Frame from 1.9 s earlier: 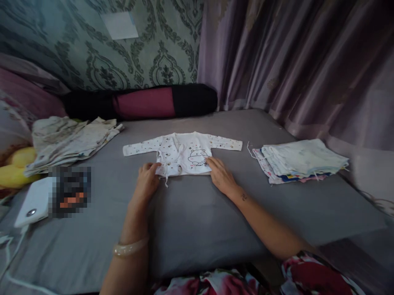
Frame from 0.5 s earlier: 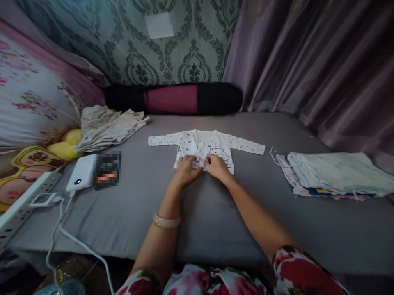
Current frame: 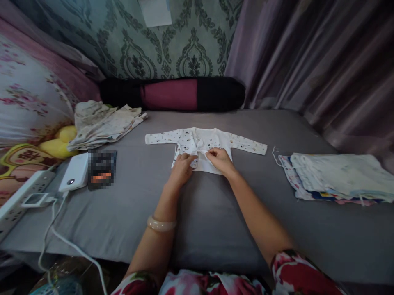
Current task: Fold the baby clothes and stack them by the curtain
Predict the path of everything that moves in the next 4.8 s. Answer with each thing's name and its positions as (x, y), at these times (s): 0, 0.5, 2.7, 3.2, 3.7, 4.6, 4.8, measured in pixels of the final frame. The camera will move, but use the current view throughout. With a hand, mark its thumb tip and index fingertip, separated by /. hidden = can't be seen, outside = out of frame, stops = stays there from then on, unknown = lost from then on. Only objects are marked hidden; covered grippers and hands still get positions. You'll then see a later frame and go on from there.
left hand: (188, 168)/(198, 158) (195, 154)/(194, 154) (195, 160)/(192, 149) (197, 163)/(190, 152) (198, 164)/(190, 151) (192, 164)/(191, 151) (193, 164)/(191, 151)
right hand: (206, 153)/(206, 156) (207, 151)/(205, 152) (196, 140)/(198, 138) unknown

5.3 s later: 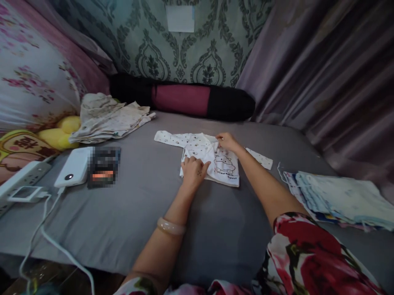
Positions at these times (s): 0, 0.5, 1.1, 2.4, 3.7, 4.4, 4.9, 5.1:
left hand: (208, 163)/(203, 167) (203, 166)/(201, 168) (204, 169)/(207, 162) (210, 174)/(204, 164) (207, 169)/(204, 163) (181, 161)/(180, 161) (179, 163)/(178, 163) (179, 155)/(177, 156)
right hand: (218, 139)/(214, 138) (217, 141)/(212, 141) (211, 155)/(213, 147) (216, 145)/(221, 139) (190, 141)/(195, 134) (228, 146)/(225, 144) (240, 163)/(237, 160) (240, 163)/(237, 160)

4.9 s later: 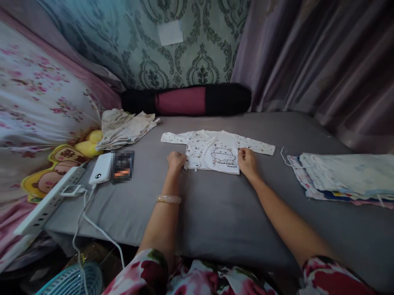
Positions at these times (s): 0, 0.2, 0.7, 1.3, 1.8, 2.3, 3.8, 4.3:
left hand: (183, 158)/(184, 159) (183, 151)/(181, 153) (181, 148)/(180, 146) (189, 127)/(188, 121) (188, 151)/(185, 151) (187, 150)/(184, 154) (204, 160)/(202, 156) (203, 162)/(205, 157)
right hand: (240, 151)/(238, 150) (240, 151)/(238, 150) (239, 152)/(238, 150) (240, 153)/(238, 151) (236, 157)/(238, 159) (236, 157)/(238, 160) (211, 154)/(211, 147) (208, 162)/(209, 153)

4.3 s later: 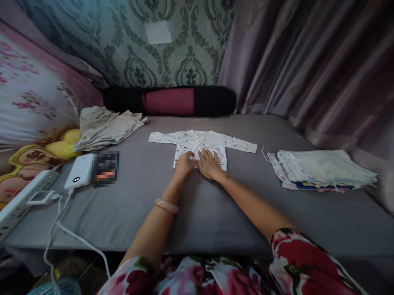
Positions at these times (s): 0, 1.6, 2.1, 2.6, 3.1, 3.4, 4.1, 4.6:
left hand: (192, 161)/(194, 156) (225, 145)/(223, 138) (227, 146)/(222, 136) (219, 145)/(217, 136) (193, 151)/(193, 146) stops
right hand: (197, 161)/(199, 152) (252, 135)/(253, 135) (235, 128)/(234, 126) (226, 129)/(222, 128) (214, 128)/(215, 129) (199, 138)/(196, 136) (192, 140)/(196, 135) (199, 140)/(204, 135)

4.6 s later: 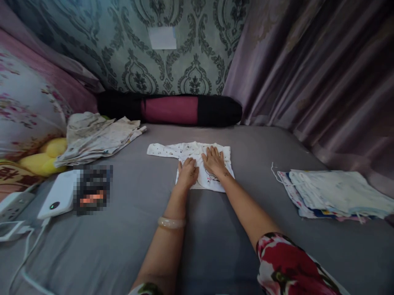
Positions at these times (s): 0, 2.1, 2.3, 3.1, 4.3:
right hand: (203, 154)/(208, 148) (153, 148)/(151, 146) (156, 143)/(154, 145) (200, 136)/(201, 144) (184, 150)/(181, 149)

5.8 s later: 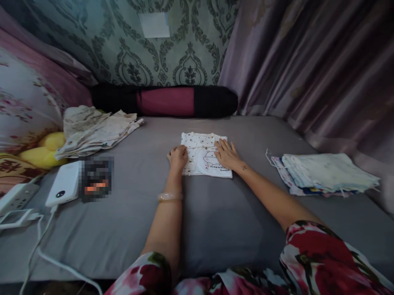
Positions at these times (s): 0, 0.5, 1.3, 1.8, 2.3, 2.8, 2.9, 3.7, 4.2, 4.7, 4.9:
white patterned baby shirt: (205, 154) (205, 154) (206, 157) (206, 156) (207, 153) (206, 144) (206, 143) (206, 143) (204, 143) (206, 149) (207, 158)
left hand: (185, 152)/(188, 149) (185, 152)/(184, 146) (185, 169)/(175, 155) (180, 171)/(185, 162) (184, 158)/(187, 156) (187, 141)/(189, 140) (187, 138)/(188, 138) (185, 135)/(183, 136) (185, 136)/(182, 139) (183, 140)/(182, 144) (182, 150)/(181, 154)
right hand: (215, 152)/(215, 143) (222, 172)/(219, 161) (232, 180)/(221, 175) (233, 178)/(222, 173) (229, 166)/(224, 166) (227, 144)/(223, 140) (226, 140)/(224, 136) (225, 137)/(225, 136) (222, 141)/(225, 142) (225, 145)/(227, 145) (228, 152)/(229, 154)

